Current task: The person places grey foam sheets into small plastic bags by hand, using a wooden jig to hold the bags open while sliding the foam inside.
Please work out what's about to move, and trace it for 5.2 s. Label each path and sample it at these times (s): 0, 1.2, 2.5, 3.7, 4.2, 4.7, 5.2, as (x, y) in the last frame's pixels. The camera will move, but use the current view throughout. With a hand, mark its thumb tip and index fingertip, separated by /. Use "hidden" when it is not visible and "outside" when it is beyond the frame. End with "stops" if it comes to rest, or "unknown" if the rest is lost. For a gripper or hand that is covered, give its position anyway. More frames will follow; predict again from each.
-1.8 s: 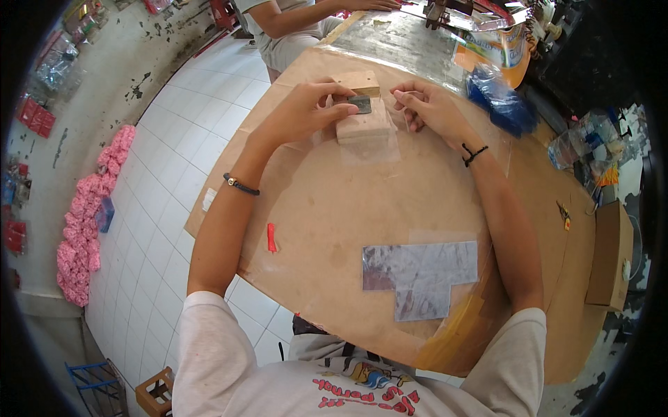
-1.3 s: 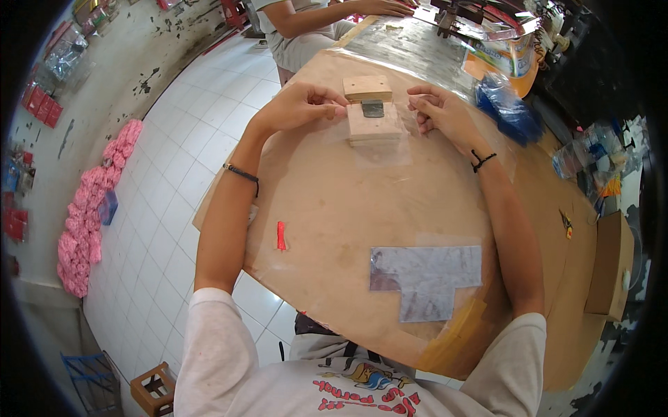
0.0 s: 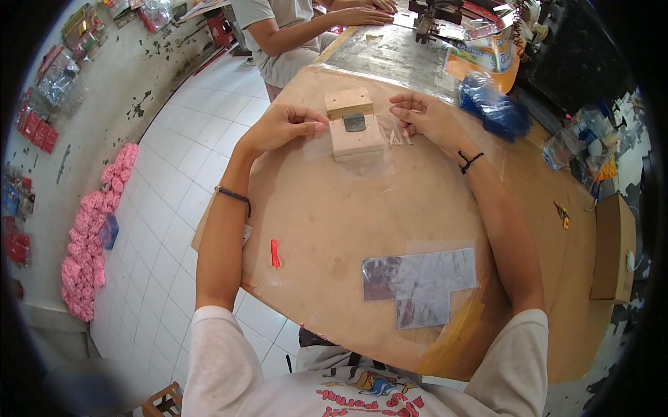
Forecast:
grey stack of T-shaped plastic sheets: (422, 284) (422, 284) (437, 226) (431, 241) stops
clear T-shaped plastic sheet: hidden hidden hidden (428, 226) (411, 202) (352, 159) (353, 141)
left hand: (321, 127)/(323, 127) (309, 108)/(314, 113) (405, 227)/(419, 185) (401, 182)/(396, 185) (391, 181)/(380, 184) (322, 143)/(301, 157) (318, 121)/(303, 140)
right hand: (393, 110)/(390, 106) (403, 98)/(401, 94) (441, 211)/(448, 197) (441, 212)/(443, 200) (446, 213)/(449, 211) (391, 137)/(394, 138) (396, 114)/(398, 117)

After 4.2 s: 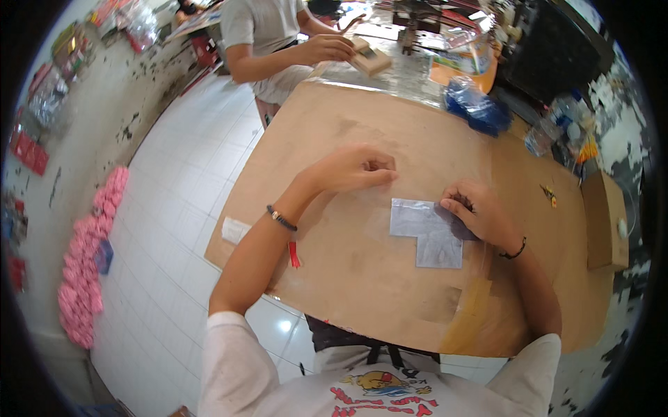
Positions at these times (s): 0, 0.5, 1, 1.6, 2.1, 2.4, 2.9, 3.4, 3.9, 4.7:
clear T-shaped plastic sheet: (415, 194) (360, 160) (358, 145) stops
left hand: (394, 179)/(384, 183) (328, 149)/(309, 164) (321, 129)/(307, 149) (318, 131)/(309, 146) (319, 121)/(318, 126) (309, 95)/(306, 91) (432, 271)/(454, 210) (427, 258)/(444, 207) (426, 264)/(439, 217) (429, 277)/(447, 225)
right hand: (445, 203)/(448, 202) (389, 141)/(391, 141) (391, 119)/(392, 122) (392, 119)/(393, 123) (411, 105)/(410, 97) (446, 253)/(439, 211) (451, 253)/(461, 202) (464, 247)/(464, 204) (462, 245)/(455, 217) (462, 250)/(455, 223)

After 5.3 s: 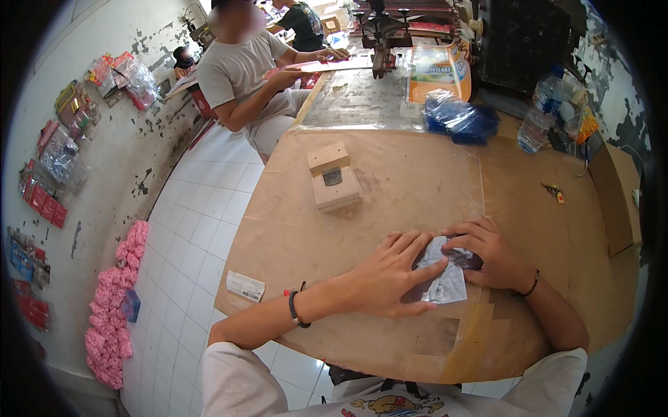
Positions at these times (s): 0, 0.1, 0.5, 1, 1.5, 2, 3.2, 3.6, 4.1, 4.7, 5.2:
grey stack of T-shaped plastic sheets: (443, 269) (442, 268) (440, 266) (457, 212) (457, 222) (473, 238) (453, 304) stops
left hand: (428, 306)/(446, 260) (428, 305)/(447, 262) (429, 303)/(448, 265) (405, 223)/(410, 213) (409, 255)/(418, 227) (421, 280)/(457, 259) (372, 259)/(396, 215) (373, 264)/(391, 216) (374, 264)/(391, 219) (375, 263)/(392, 225) (375, 268)/(392, 235)
right hand: (463, 272)/(448, 250) (463, 272)/(448, 251) (463, 269)/(451, 251) (477, 227)/(472, 222) (468, 236)/(469, 226) (495, 187)/(485, 152) (433, 263)/(422, 227) (403, 271)/(397, 223) (405, 251)/(399, 222) (407, 246)/(407, 231) (406, 241)/(404, 234)

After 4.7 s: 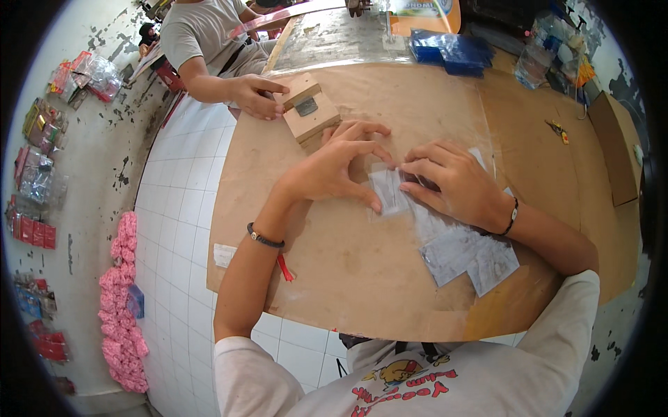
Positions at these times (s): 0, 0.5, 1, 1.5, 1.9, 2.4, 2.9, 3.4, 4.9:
clear T-shaped plastic sheet: hidden (427, 193) (531, 116) (332, 140) (334, 140) (322, 124) (321, 123) (327, 118) hidden
left hand: (375, 210)/(390, 165) (376, 216)/(392, 176) (390, 207)/(395, 178) (309, 112)/(305, 131) (293, 130)/(284, 151) (277, 120)/(272, 142) (275, 122)/(273, 140) (249, 102)/(244, 103) (336, 103)/(365, 116)
right hand: (410, 187)/(409, 170) (408, 182)/(406, 173) (519, 47)/(513, 46) (318, 121)/(324, 103) (353, 99)/(372, 110) (341, 83)/(357, 96) (341, 81)/(356, 96) (365, 37)/(366, 35) (350, 156)/(356, 151)

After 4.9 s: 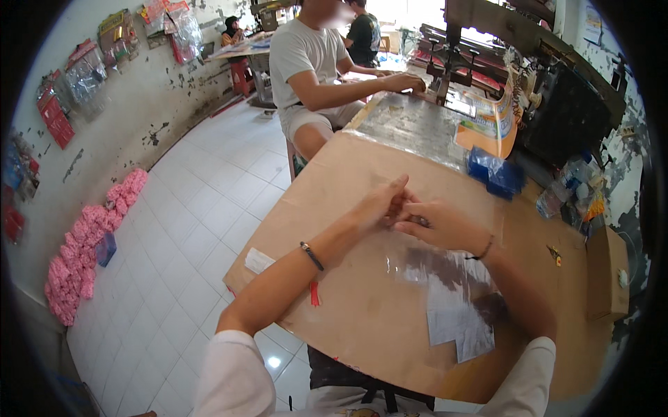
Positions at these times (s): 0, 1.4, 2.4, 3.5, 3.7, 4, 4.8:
clear T-shaped plastic sheet: (402, 248) (386, 195) (377, 203) (377, 200) stops
left hand: (403, 185)/(417, 204) (351, 161)/(346, 174) (348, 178)/(339, 191) (347, 176)/(338, 188) (346, 176)/(337, 187) (345, 176)/(338, 187) (348, 169)/(345, 173)
right hand: (400, 230)/(403, 227) (418, 171)/(414, 171) (416, 192)/(411, 196) (415, 188)/(411, 191) (415, 189)/(411, 191) (414, 188)/(411, 191) (483, 150)/(475, 147)

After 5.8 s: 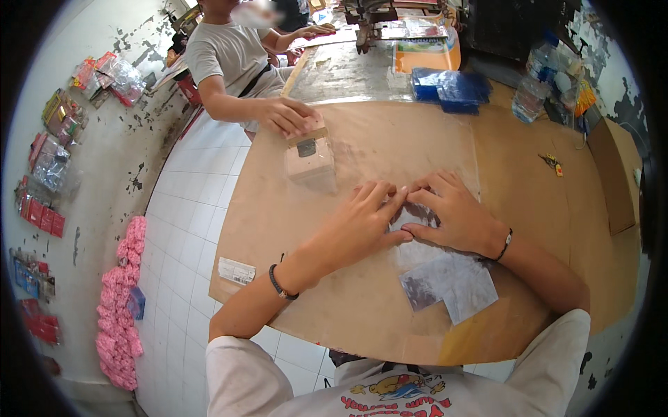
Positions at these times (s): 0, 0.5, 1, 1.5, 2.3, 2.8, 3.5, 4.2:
clear T-shaped plastic sheet: hidden hidden hidden (413, 218) (483, 156) (339, 194) (331, 172) (341, 170)
left hand: (407, 240)/(407, 190) (408, 239)/(409, 195) (406, 239)/(410, 200) (394, 211)/(403, 190) (402, 218)/(424, 208) (329, 172)/(331, 175) (302, 160)/(301, 174) (304, 164)/(300, 184)
right hand: (414, 229)/(410, 202) (415, 217)/(414, 198) (415, 219)/(415, 204) (416, 218)/(416, 198) (479, 144)/(471, 152) (344, 170)/(362, 166) (341, 146)/(348, 149) (356, 133)/(366, 143)

